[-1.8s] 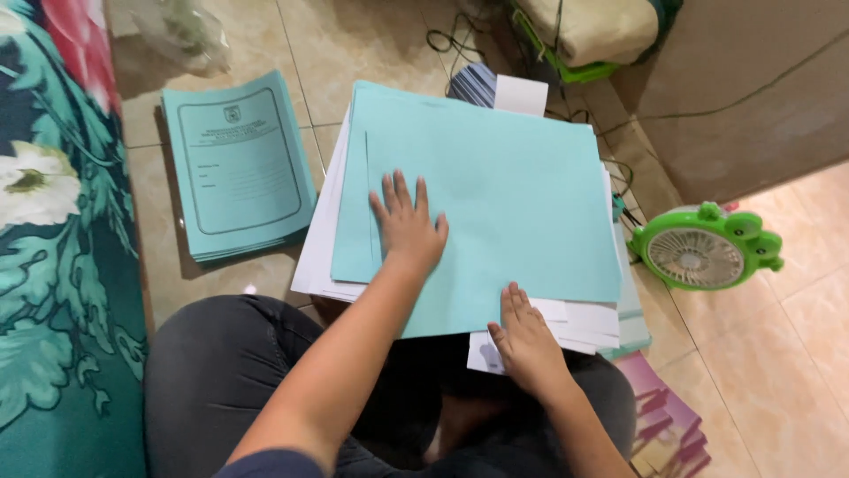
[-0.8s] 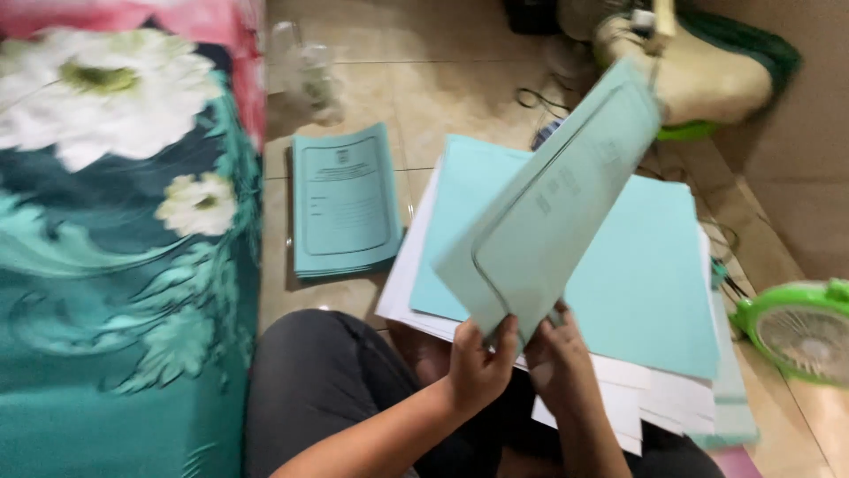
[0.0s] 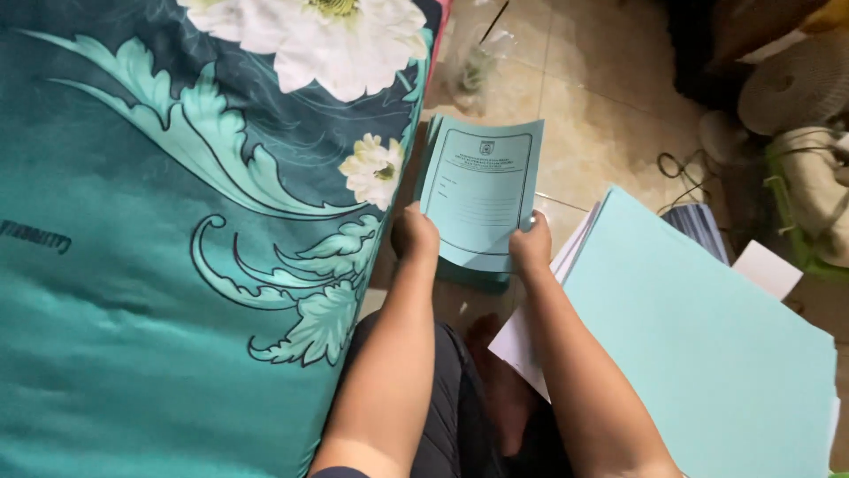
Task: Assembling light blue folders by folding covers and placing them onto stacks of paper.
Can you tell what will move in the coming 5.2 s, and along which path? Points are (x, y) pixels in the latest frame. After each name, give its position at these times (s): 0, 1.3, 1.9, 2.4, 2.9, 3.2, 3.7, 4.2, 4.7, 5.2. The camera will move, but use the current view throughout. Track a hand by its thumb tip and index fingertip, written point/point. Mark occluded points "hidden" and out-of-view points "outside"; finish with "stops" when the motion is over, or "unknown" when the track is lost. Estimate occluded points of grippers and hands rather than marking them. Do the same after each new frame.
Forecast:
light blue paper folder: (696, 345) (696, 345) (674, 347) (654, 366) (582, 319) (569, 313) (543, 302) (548, 311) (557, 305) (556, 310)
left hand: (423, 217)/(420, 209) (603, 284)/(617, 267) (675, 456)/(684, 453) outside (713, 439)/(710, 415) (697, 416)/(746, 379) (690, 389)/(699, 354) (684, 375)/(695, 351) (690, 385)/(696, 348) (711, 389)/(713, 373)
right hand: (520, 232)/(535, 209) outside outside outside (676, 475)/(707, 448) (660, 476)/(676, 443) (681, 371)/(695, 339) (693, 358)/(705, 331) outside/(688, 466) (674, 456)/(681, 449)

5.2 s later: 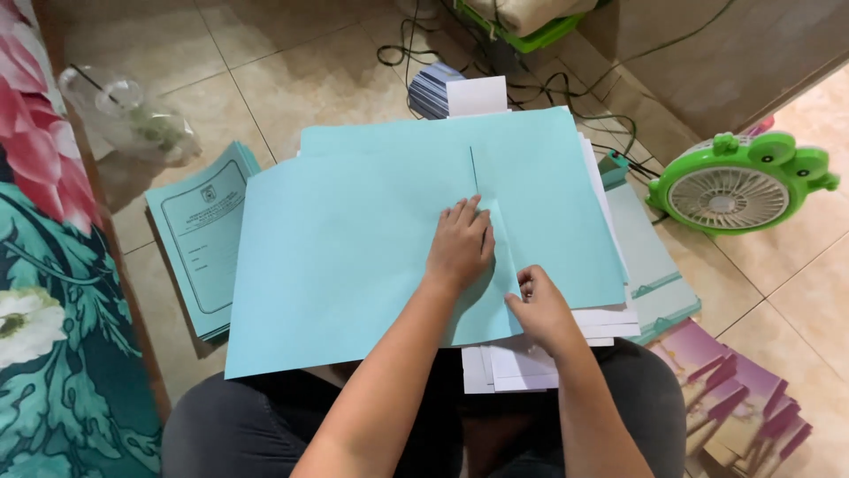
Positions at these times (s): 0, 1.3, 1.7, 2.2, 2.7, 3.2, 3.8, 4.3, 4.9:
light blue paper folder: (371, 255) (432, 241) (432, 229) (430, 225) (416, 219) (420, 225) (433, 231) (433, 227) (421, 227)
left hand: (489, 228)/(487, 212) (421, 241)/(404, 208) (415, 233)/(397, 200) (414, 231)/(397, 198) (459, 254)/(474, 228) (402, 220)/(379, 190) (454, 344)/(425, 274) (458, 324)/(430, 266) (427, 320)/(429, 312)
right hand: (509, 299)/(518, 285) (461, 303)/(482, 263) (459, 197)/(475, 165) (465, 211)/(476, 177) (470, 285)/(484, 247) (468, 282)/(481, 245) (464, 221)/(484, 187) (474, 224)/(496, 190) (558, 278)/(572, 257)

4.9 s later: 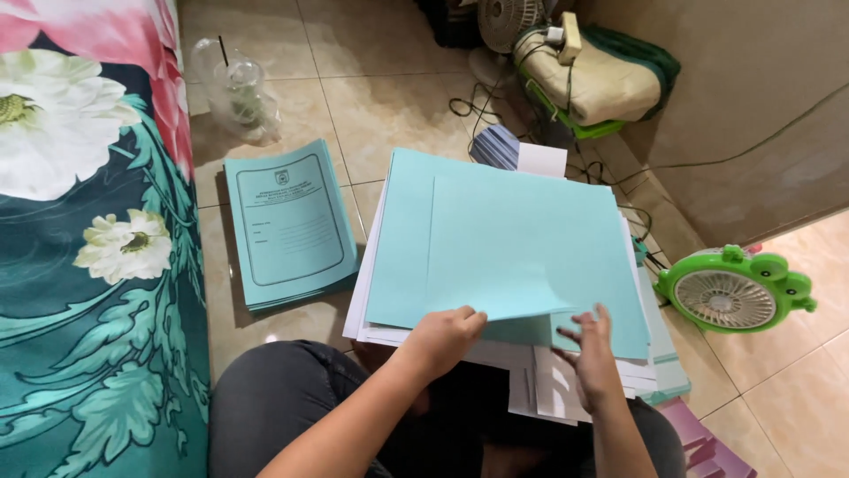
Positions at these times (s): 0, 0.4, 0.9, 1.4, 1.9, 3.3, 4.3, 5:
light blue paper folder: (494, 246) (521, 252) (469, 273) (428, 169) (275, 203) (295, 214) stops
light blue paper folder: (584, 252) (584, 252) (584, 252) (584, 252) (584, 252) (584, 252) (550, 273) (474, 263)
left hand: (471, 330)/(474, 323) (493, 342)/(500, 318) (420, 293)/(416, 265) (347, 230)/(346, 198) (230, 241)/(223, 231) (450, 267)/(458, 260) (515, 365)/(517, 368) (566, 302)/(576, 259)
right hand: (590, 318)/(596, 306) (537, 319)/(535, 306) (473, 341)/(471, 308) (484, 281)/(494, 260) (332, 233)/(341, 206) (619, 289)/(615, 281) (656, 339)/(615, 336) (549, 341)/(546, 326)

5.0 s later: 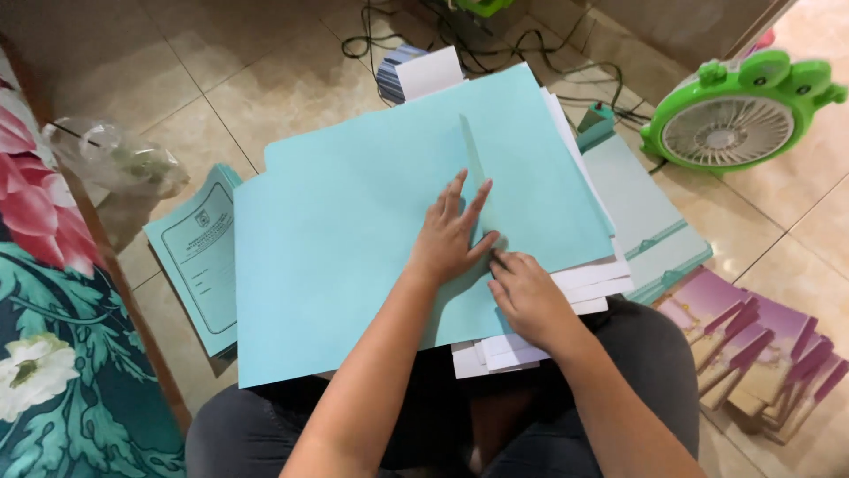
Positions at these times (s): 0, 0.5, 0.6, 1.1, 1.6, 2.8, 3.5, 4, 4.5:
light blue paper folder: (365, 246) (358, 243) (355, 247) (358, 250) (351, 260) (402, 253) (365, 270) (371, 260) (369, 256)
left hand: (497, 233)/(488, 180) (479, 215)/(469, 179) (477, 215)/(466, 181) (473, 210)/(465, 177) (483, 213)/(462, 176) (353, 274)/(348, 259) (360, 272)/(332, 237) (350, 268)/(335, 237) (350, 265)/(336, 235)
right hand: (489, 285)/(489, 265) (493, 243)/(485, 209) (485, 214)/(478, 184) (475, 177)/(466, 146) (505, 329)/(511, 275) (494, 321)/(487, 286) (427, 293)/(434, 246) (393, 184)/(408, 149) (389, 209)/(405, 168)

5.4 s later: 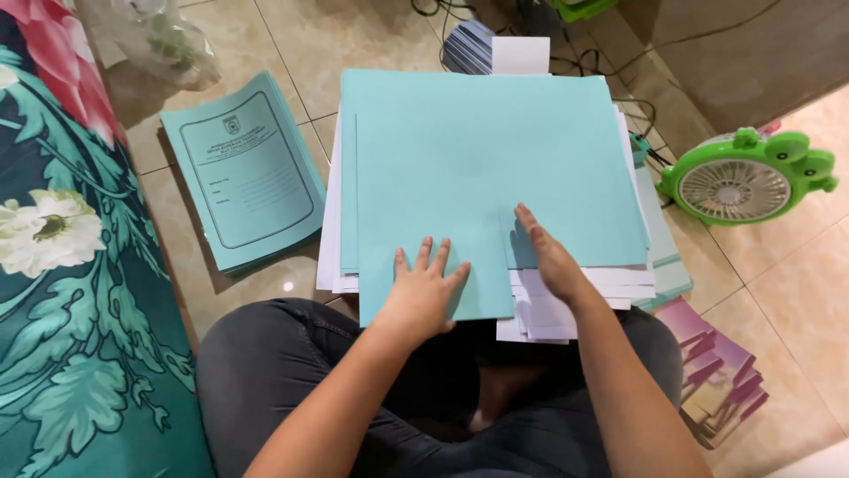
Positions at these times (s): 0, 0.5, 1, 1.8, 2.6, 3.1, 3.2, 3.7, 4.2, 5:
light blue paper folder: (435, 216) (435, 196) (502, 124) (211, 128) (231, 161) (248, 168) stops
light blue paper folder: (564, 173) (564, 173) (564, 173) (564, 173) (564, 173) (564, 173) (564, 173) (564, 173) (501, 186) (495, 185)
left hand: (448, 328)/(465, 267) (463, 288)/(462, 271) (427, 235)/(418, 215) (182, 198)/(161, 183) (220, 219)/(207, 217) (345, 177)/(350, 161) (441, 216)/(444, 198) (515, 285)/(528, 251) (529, 286)/(530, 247) (526, 286)/(525, 247)
right hand: (535, 230)/(515, 212) (536, 260)/(533, 229) (527, 236)/(527, 242) (298, 163)/(299, 137) (286, 174)/(311, 153) (580, 203)/(575, 189) (643, 232)/(641, 223) (659, 253)/(655, 249) (650, 265)/(655, 254) (637, 266)/(651, 265)

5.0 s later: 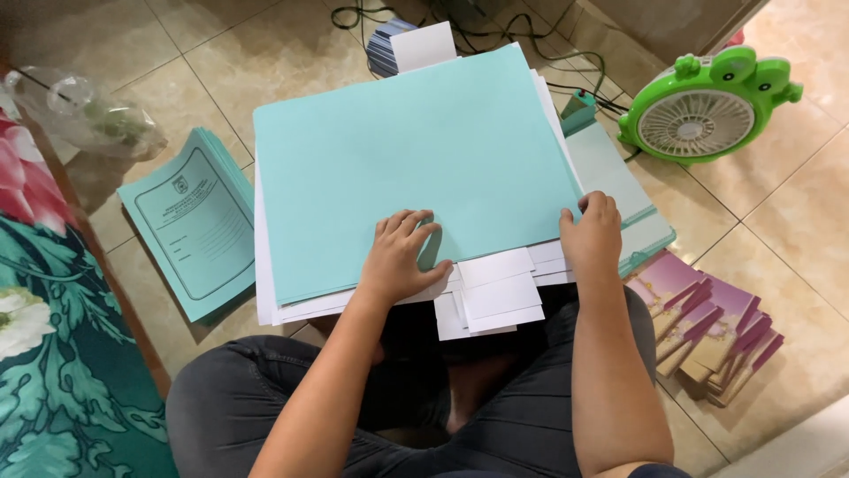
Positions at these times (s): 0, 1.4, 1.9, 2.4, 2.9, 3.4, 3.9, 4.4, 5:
light blue paper folder: (414, 173) (413, 173) (392, 202) (342, 211) (288, 208) (293, 209) (254, 251) (267, 246) (312, 232)
left hand: (449, 265)/(439, 228) (453, 264)/(438, 222) (439, 278)/(426, 265) (452, 190)/(446, 165) (432, 185)/(418, 152) (420, 180)/(413, 152) (440, 184)/(422, 152) (433, 190)/(417, 158) (467, 194)/(442, 193)
right hand: (567, 213)/(582, 208) (577, 201)/(577, 199) (521, 226)/(528, 209) (465, 252)/(467, 234) (447, 204)/(433, 172) (408, 124)/(401, 94) (480, 274)/(476, 234) (473, 241)/(490, 226) (480, 258)/(487, 236)

